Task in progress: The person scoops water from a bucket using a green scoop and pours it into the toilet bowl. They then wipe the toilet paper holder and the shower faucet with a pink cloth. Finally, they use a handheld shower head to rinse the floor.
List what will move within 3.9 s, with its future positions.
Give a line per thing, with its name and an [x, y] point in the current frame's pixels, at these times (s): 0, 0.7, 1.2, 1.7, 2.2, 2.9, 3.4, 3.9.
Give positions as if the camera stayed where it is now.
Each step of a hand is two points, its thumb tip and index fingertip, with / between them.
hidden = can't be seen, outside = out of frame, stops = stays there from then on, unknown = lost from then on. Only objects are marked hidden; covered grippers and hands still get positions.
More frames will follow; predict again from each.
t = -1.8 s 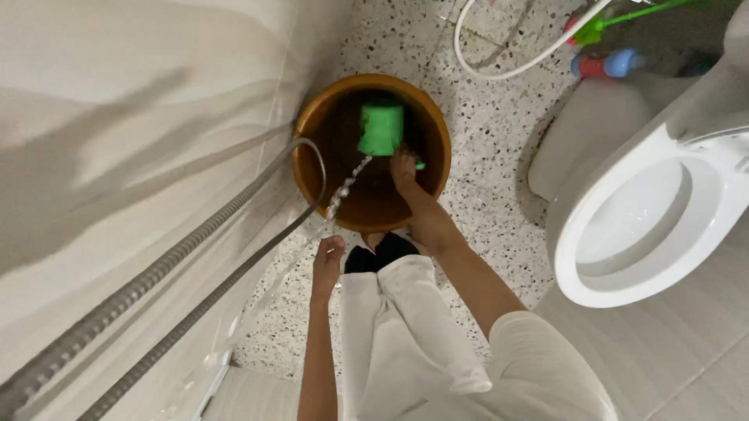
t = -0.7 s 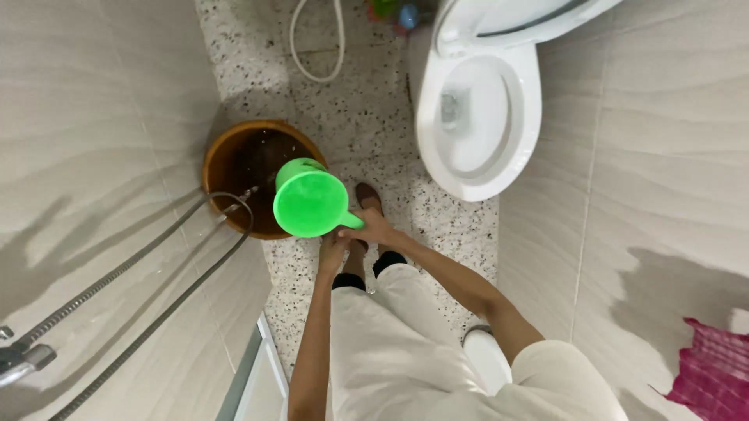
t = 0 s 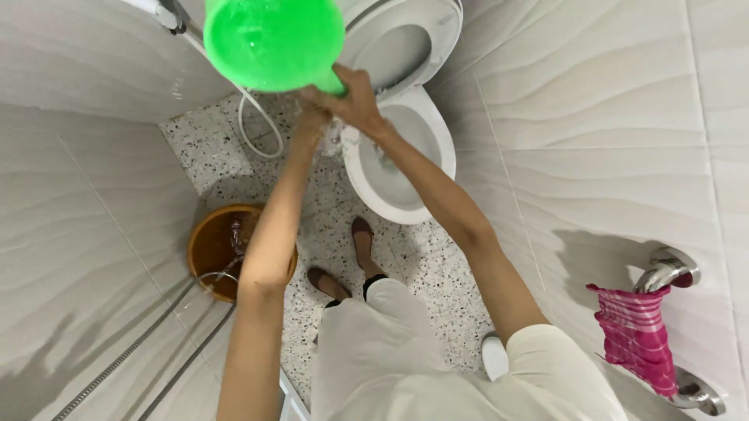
green plastic scoop: [275, 37] [511, 87] [463, 152] [453, 181] [437, 177] [480, 126] [528, 57] [512, 132]
white toilet lid: [392, 41] [392, 41] [392, 41] [392, 41] [392, 41] [392, 41] [392, 45] [446, 86]
white toilet seat ring: [396, 56] [408, 129] [389, 130] [409, 148] stops
left hand: [331, 96]/[330, 96] [420, 163]/[425, 133] [433, 217]/[439, 204] [424, 220]/[421, 213] [385, 151]/[392, 153] [395, 97]/[390, 78] [369, 22]/outside [410, 116]/[417, 89]
right hand: [308, 92]/[312, 77] [468, 145]/[473, 157] [436, 197]/[441, 193] [435, 221]/[431, 225] [425, 227]/[434, 225] [445, 177]/[452, 177] [477, 99]/[470, 100] [462, 197]/[465, 195]

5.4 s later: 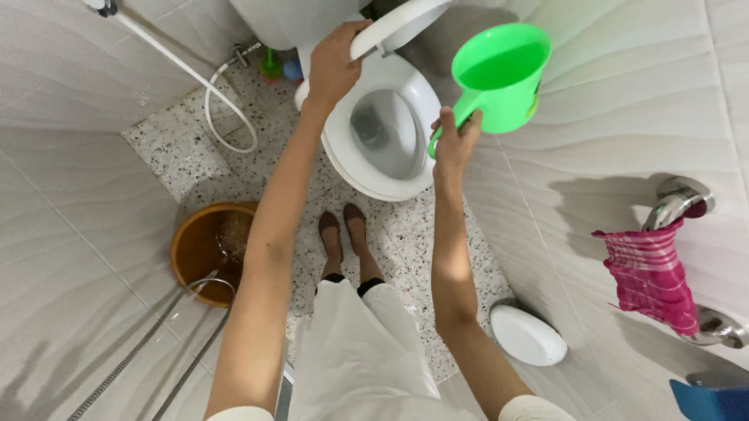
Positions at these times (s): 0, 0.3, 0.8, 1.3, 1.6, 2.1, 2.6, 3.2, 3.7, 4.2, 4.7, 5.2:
green plastic scoop: [501, 78] [488, 1] [525, 15] outside [328, 35] [245, 229] [251, 214] [258, 240] [249, 282] [399, 283] [710, 365] outside
white toilet lid: [392, 29] [373, 16] [365, 11] [332, 22] stops
left hand: [360, 54]/[368, 25] [339, 26]/outside outside [277, 124]/[241, 85] [296, 226]/[279, 216] [291, 274]/[275, 270] [285, 277]/[259, 267] [293, 289]/[262, 277] [265, 290]/[270, 288] [340, 254]/[339, 247] [625, 200]/[612, 161] [655, 170]/[629, 159]
right hand: [443, 108]/[450, 108] [414, 35]/[435, 14] [450, 45]/[461, 44] outside [322, 124]/[325, 99] [293, 242]/[271, 234] [278, 224]/[273, 219] [273, 249]/[274, 241] [289, 294]/[288, 293] [427, 351]/[418, 336] [647, 416]/[647, 393] outside/[707, 405]

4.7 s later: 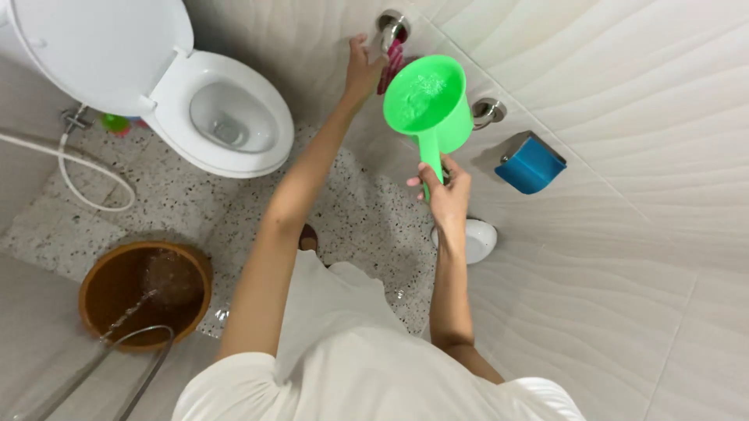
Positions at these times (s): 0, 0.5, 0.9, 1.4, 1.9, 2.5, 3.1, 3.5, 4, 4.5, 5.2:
green plastic scoop: [428, 103] [464, 70] [489, 162] [533, 131] [507, 196] [574, 168] [586, 234] [587, 197] [585, 206] [586, 196] [595, 202]
blue toilet paper holder cover: [530, 165] [530, 165] [530, 165] [530, 165] [530, 165] [514, 138] [572, 132] [550, 122] [540, 121] [540, 121] [566, 121]
left hand: [389, 54]/[365, 32] [399, 24]/[389, 31] [444, 80]/[433, 36] [478, 116]/[473, 110] [473, 115]/[492, 91] [508, 147]/[485, 131] [557, 106]/[555, 111] [539, 147]/[551, 139] [520, 164]/[515, 151] [530, 170]/[522, 161] [548, 124]/[586, 110]
right hand: [420, 163]/[421, 152] [459, 141]/[452, 134] [462, 201]/[462, 196] [483, 180]/[483, 178] [482, 228]/[481, 223] [525, 212]/[527, 210] [551, 264]/[549, 262] [539, 233]/[540, 231] [552, 243]/[547, 241] [538, 231]/[538, 229] [557, 230]/[552, 229]

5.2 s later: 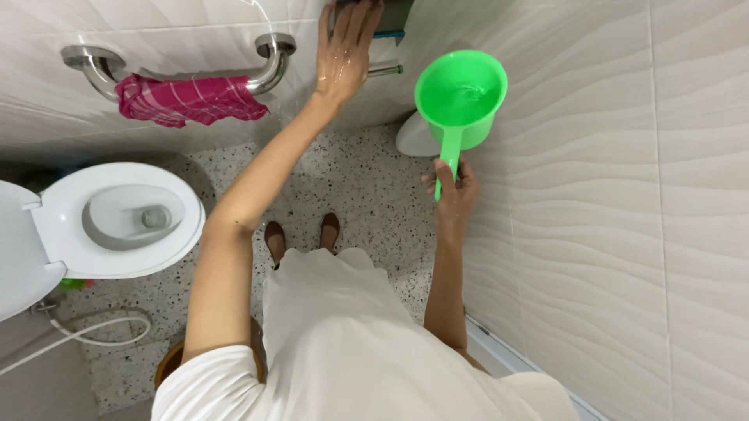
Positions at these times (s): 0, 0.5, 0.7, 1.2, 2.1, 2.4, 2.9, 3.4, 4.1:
green plastic scoop: [460, 98] [449, 102] [465, 119] [422, 95] [457, 54] [483, 66] [442, 56] [472, 116] [234, 79]
blue toilet paper holder cover: [380, 18] [395, 26] [387, 56] [362, 45] [388, 25] [391, 43] [362, 48] [367, 63] [367, 63]
left hand: [360, 43]/[377, 1] [363, 29]/[376, 6] [365, 70]/[387, 42] [383, 76]/[387, 35] [378, 30]/[377, 24] [387, 68]/[395, 20] [387, 79]/[393, 21] [345, 119]/[351, 81] [208, 91]/[177, 72]
right hand: [441, 159]/[440, 155] [439, 169]/[437, 162] [441, 185]/[442, 178] [411, 180]/[414, 172] [436, 136]/[439, 126] [457, 137]/[456, 134] [423, 143]/[427, 135] [456, 173]/[453, 172] [264, 175]/[270, 157]

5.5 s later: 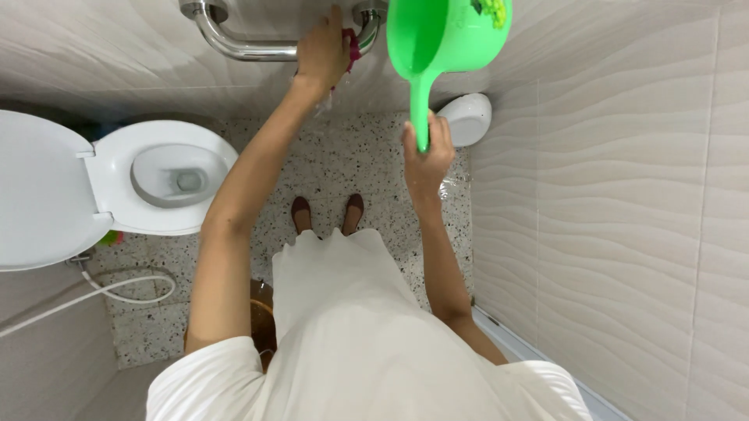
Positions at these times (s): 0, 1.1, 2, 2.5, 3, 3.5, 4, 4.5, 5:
green plastic scoop: [445, 35] [282, 118] [257, 260] [252, 300] [260, 291] [231, 271] stops
orange-brown bucket: [258, 322] [258, 322] [258, 322] [258, 322] [258, 322] [201, 375] [217, 337] [199, 291] [207, 290]
pink checked cloth: [349, 49] [224, 166] [274, 352] [274, 382] [264, 393] [242, 390] [212, 412] [214, 399] [238, 403]
left hand: [348, 38]/[335, 7] [273, 163]/[257, 149] [290, 339]/[281, 346] [295, 364]/[289, 373] [287, 374]/[283, 381] [265, 371]/[264, 376] [233, 396]/[232, 401] [235, 391]/[234, 392] [243, 403]/[243, 405]
right hand: [407, 123]/[418, 110] [320, 203]/[320, 188] [265, 292]/[262, 287] [255, 333]/[253, 327] [254, 316]/[246, 310] [228, 315]/[220, 301] [205, 296]/[203, 282] [169, 275]/[158, 272] [221, 365]/[218, 360]

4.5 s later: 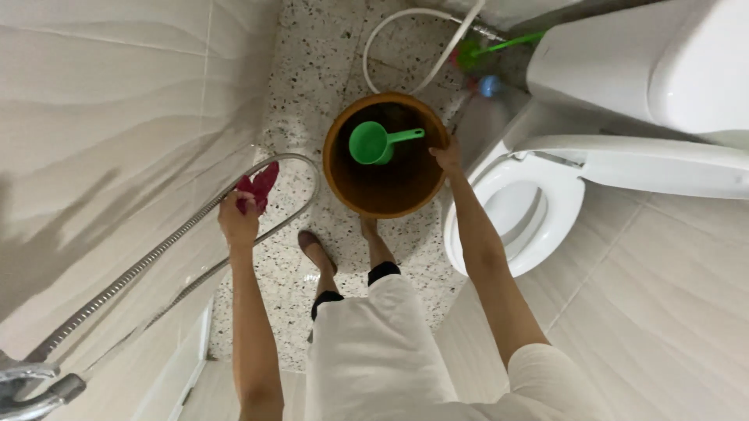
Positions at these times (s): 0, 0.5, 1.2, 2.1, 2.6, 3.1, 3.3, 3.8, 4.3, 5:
pink checked cloth: [258, 188] [236, 199] [183, 238] [209, 226] [174, 245] [172, 243] [175, 235] [175, 258] [174, 265] [136, 283]
left hand: [250, 200]/[248, 196] [220, 190]/[213, 183] [178, 199]/[191, 187] [194, 194]/[217, 191] [181, 203]/[189, 207] [174, 215]/[175, 203] [169, 219]/[166, 201] [161, 215]/[175, 206] [123, 257]/[145, 245] [127, 246]/[138, 247]
right hand: [429, 145]/[435, 129] [290, 177]/[293, 162] [130, 281]/[145, 257] [160, 225]/[176, 216] [126, 305]/[130, 284] [138, 272]/[149, 248] [122, 233]/[132, 216] [159, 298]/[112, 290] [149, 256]/[143, 231] [130, 335]/[112, 320]

